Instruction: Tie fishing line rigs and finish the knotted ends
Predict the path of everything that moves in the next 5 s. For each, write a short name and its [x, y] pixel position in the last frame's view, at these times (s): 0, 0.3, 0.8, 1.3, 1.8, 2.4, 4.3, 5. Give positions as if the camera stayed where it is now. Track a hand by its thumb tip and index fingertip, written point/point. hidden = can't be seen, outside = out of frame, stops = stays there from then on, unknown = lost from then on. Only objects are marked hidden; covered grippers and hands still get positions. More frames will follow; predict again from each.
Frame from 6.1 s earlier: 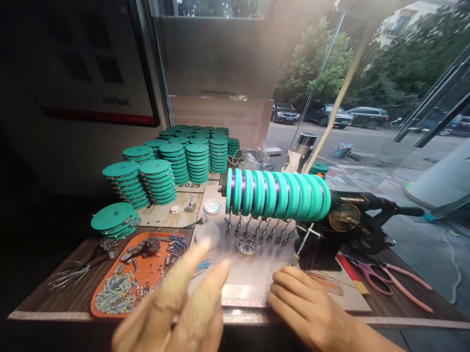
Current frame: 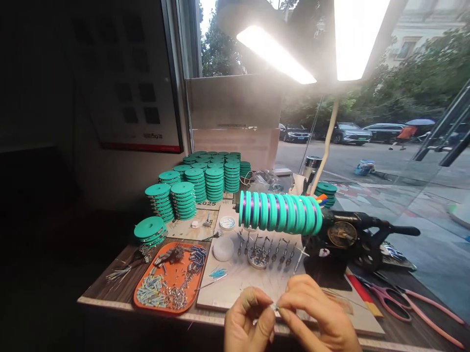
thin fishing line rig with small blue sleeve: [275, 309] [276, 313] [285, 319] [286, 322] [288, 328] [285, 340] outside outside
left hand: [275, 310]/[272, 305] [277, 311]/[274, 310] [290, 323]/[284, 330] [290, 330]/[281, 305] [297, 338]/outside [289, 345]/outside outside outside
right hand: [286, 310]/[283, 317] [285, 321]/[279, 323] [297, 324]/[292, 335] [296, 329]/[296, 345] [299, 334]/[296, 346] [300, 345]/outside outside unknown

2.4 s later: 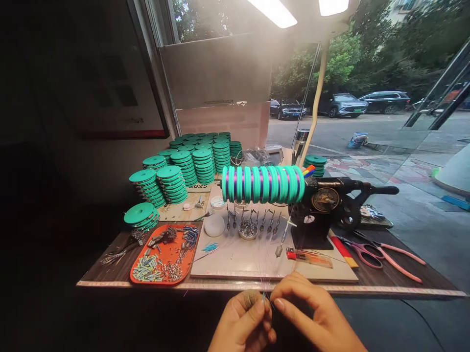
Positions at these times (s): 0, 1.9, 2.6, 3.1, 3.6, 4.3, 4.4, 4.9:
thin fishing line rig with small blue sleeve: [265, 297] [272, 319] [310, 338] [268, 300] [280, 312] [309, 329] [313, 326] [314, 331]
left hand: [267, 301]/[268, 317] [284, 333]/[280, 336] [317, 349]/[307, 345] [272, 300]/[269, 312] [285, 316]/[283, 329] [320, 340]/outside [326, 342]/[319, 350] [317, 331]/[311, 339]
right hand: [278, 299]/[275, 313] [296, 325]/[294, 330] unknown

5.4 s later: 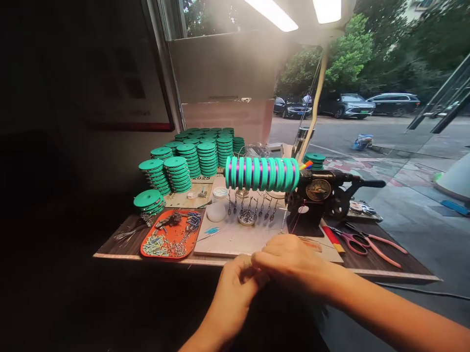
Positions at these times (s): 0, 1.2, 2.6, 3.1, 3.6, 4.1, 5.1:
thin fishing line rig with small blue sleeve: [263, 271] [276, 288] [255, 270] [263, 276] [267, 278] [273, 285] [237, 255]
left hand: [273, 268]/[272, 278] [279, 289]/[276, 292] [258, 270]/[255, 276] [267, 280]/[260, 281] [274, 284]/[266, 284] [277, 289]/[268, 287] [248, 272]/[258, 277]
right hand: [260, 260]/[263, 273] [281, 296]/[272, 299] [254, 248]/[248, 251] [267, 271]/[269, 285] [270, 275]/[271, 286] [278, 307]/[267, 305] [234, 248]/[232, 252]

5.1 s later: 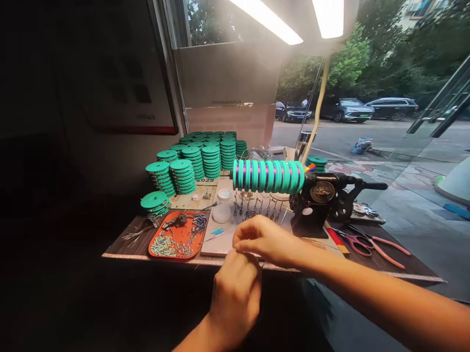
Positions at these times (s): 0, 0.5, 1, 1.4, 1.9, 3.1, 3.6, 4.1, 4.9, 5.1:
thin fishing line rig with small blue sleeve: [246, 253] [263, 267] [264, 266] [266, 269] [263, 272] [265, 272] [282, 278] [275, 271] [264, 264] [267, 264]
left hand: [257, 270]/[267, 274] [264, 268]/[257, 268] [262, 268]/[259, 264] [268, 275]/[262, 273] [255, 273]/[265, 276] [266, 275]/[260, 277] [280, 283]/[281, 286] [270, 276]/[281, 280] [267, 267]/[257, 267] [269, 268]/[261, 269]
right hand: [243, 246]/[242, 250] [267, 298]/[259, 295] [275, 281]/[271, 282] [270, 296]/[260, 291] [266, 300]/[261, 315] [262, 285]/[260, 291] [286, 292]/[289, 305] [274, 286]/[278, 305] [268, 284]/[262, 281] [270, 296]/[265, 298]

